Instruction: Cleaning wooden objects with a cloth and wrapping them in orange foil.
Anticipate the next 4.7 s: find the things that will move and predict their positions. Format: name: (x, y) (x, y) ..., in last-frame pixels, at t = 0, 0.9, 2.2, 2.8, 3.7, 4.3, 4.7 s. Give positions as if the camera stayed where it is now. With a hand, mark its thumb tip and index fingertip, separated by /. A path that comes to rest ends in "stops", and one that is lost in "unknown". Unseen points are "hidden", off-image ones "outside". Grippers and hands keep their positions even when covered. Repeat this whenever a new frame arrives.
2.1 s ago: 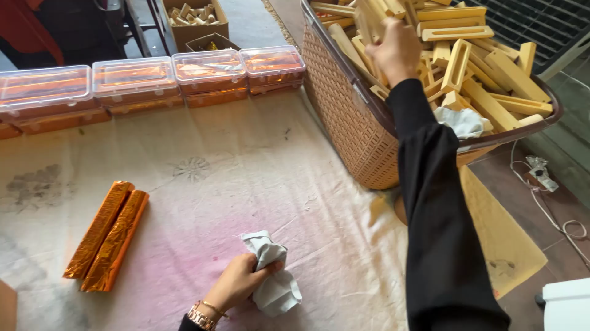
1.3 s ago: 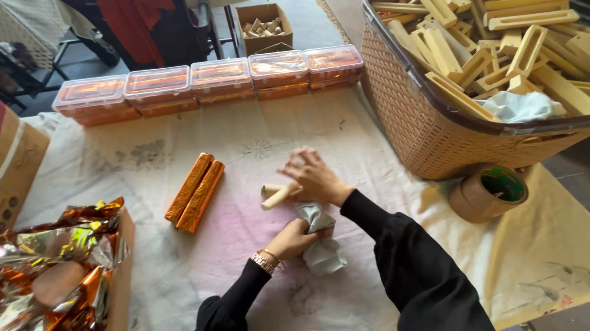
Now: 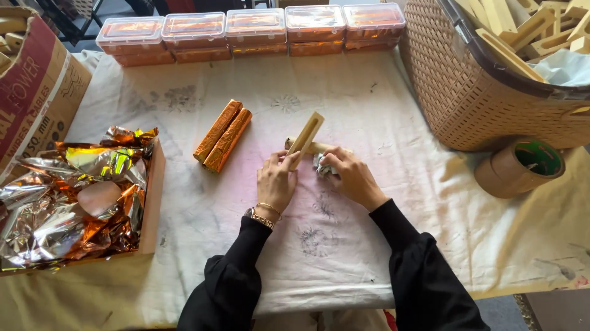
white cleaning cloth: (324, 164) (350, 142) (327, 157) (313, 164) (317, 167) (311, 160) (310, 158)
slotted wooden holder: (305, 139) (323, 156) (319, 164) (332, 157) stops
left hand: (297, 171)/(296, 153) (310, 175)/(301, 157) (307, 177)/(300, 152) stops
right hand: (327, 171)/(326, 160) (350, 143)/(352, 129) (334, 166)/(325, 152) (321, 182)/(315, 170) (318, 178)/(314, 168) (313, 175)/(306, 159) (309, 182)/(303, 163)

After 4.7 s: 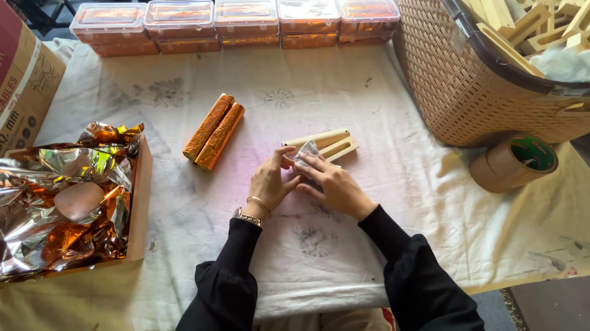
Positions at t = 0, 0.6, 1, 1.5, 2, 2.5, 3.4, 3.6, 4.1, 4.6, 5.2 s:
white cleaning cloth: (307, 155) (310, 153) (305, 155) (312, 157) (307, 157) (307, 156) (316, 153) (320, 151) (315, 152) (315, 153) (341, 141)
right hand: (306, 180)/(300, 161) (314, 171)/(308, 157) (304, 180)/(296, 164) (315, 172)/(311, 162) (308, 178)/(302, 163) (315, 173)/(305, 162) (318, 172)/(313, 161) (323, 169)/(318, 158) (319, 171)/(313, 158) (318, 170)/(311, 159) (338, 159)/(333, 148)

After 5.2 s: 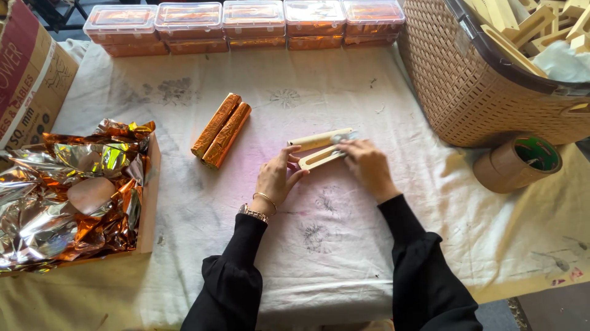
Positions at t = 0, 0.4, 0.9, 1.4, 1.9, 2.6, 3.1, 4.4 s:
white cleaning cloth: (345, 140) (325, 148) (336, 159) (311, 165) (307, 163) (344, 147) (341, 149) (312, 165)
right hand: (342, 158)/(337, 146) (325, 164)/(320, 156) (343, 157)/(334, 144) (315, 170)/(308, 156) (324, 170)/(309, 162) (347, 153)/(340, 146) (343, 156)/(338, 142) (319, 173)/(311, 165)

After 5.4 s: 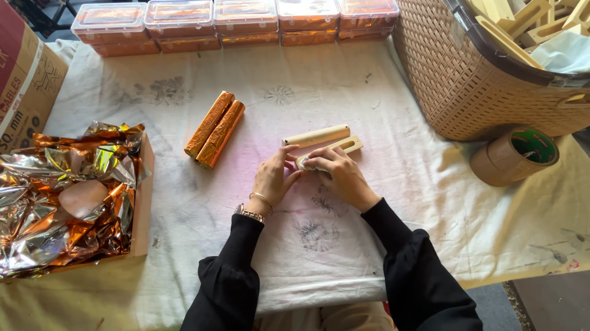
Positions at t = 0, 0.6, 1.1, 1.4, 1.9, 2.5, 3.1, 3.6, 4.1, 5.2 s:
white cleaning cloth: (310, 165) (310, 163) (326, 152) (307, 162) (318, 159) (314, 160) (311, 163) (315, 151) (303, 160) (333, 143)
right hand: (316, 171)/(305, 163) (316, 172)/(306, 162) (330, 160)/(323, 148) (318, 169)/(307, 159) (322, 170)/(311, 158) (323, 168)/(310, 157) (320, 163)/(314, 158) (324, 156)/(316, 147) (322, 166)/(307, 156) (339, 149)/(330, 141)

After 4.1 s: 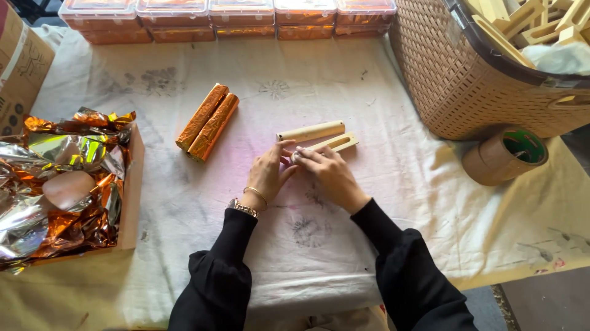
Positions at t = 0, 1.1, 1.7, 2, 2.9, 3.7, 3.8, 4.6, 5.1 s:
white cleaning cloth: (298, 156) (328, 140) (338, 144) (322, 166) (324, 156) (334, 161) (336, 162) (330, 164) (329, 163)
left hand: (297, 168)/(292, 142) (299, 170)/(290, 142) (300, 170)/(295, 150) (297, 170)/(293, 155) (304, 173)/(293, 153) (295, 167)/(285, 151) (296, 166)/(286, 151) (293, 167)/(291, 152) (295, 162)/(294, 151)
right hand: (316, 163)/(302, 153) (334, 146)/(326, 138) (336, 155)/(331, 148) (316, 171)/(313, 168) (319, 163)/(315, 153) (328, 159)/(325, 134) (337, 153)/(328, 135) (332, 155)/(319, 143) (325, 153)/(318, 140)

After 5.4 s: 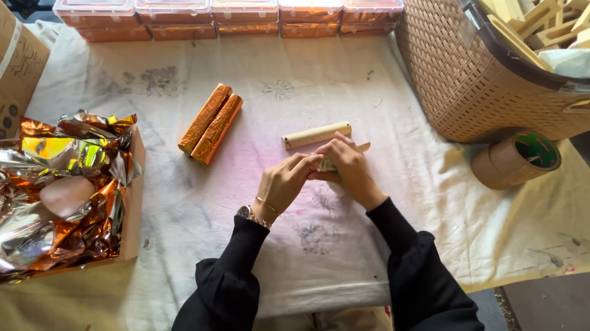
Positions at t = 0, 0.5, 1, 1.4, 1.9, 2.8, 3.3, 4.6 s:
white cleaning cloth: (327, 165) (357, 165) (371, 159) (308, 147) (309, 156) (373, 138) (356, 141) (330, 139)
slotted wooden holder: (339, 157) (323, 153) (351, 177) (321, 149) (328, 151) (353, 114) (343, 132) (358, 143)
slotted wooden holder: (316, 135) (316, 135) (316, 135) (316, 135) (316, 135) (315, 136) (301, 142) (314, 156)
left hand: (314, 169)/(319, 155) (299, 159)/(301, 138) (338, 197)/(342, 182) (298, 159)/(301, 157) (302, 165)/(303, 157) (304, 173)/(305, 147) (286, 166)/(280, 147) (292, 164)/(300, 160)
right hand: (310, 174)/(319, 154) (338, 158)/(346, 153) (392, 126)/(381, 144) (315, 165)/(315, 137) (327, 159)/(314, 148) (353, 137)/(366, 127) (362, 148)/(355, 131) (338, 152)/(327, 141)

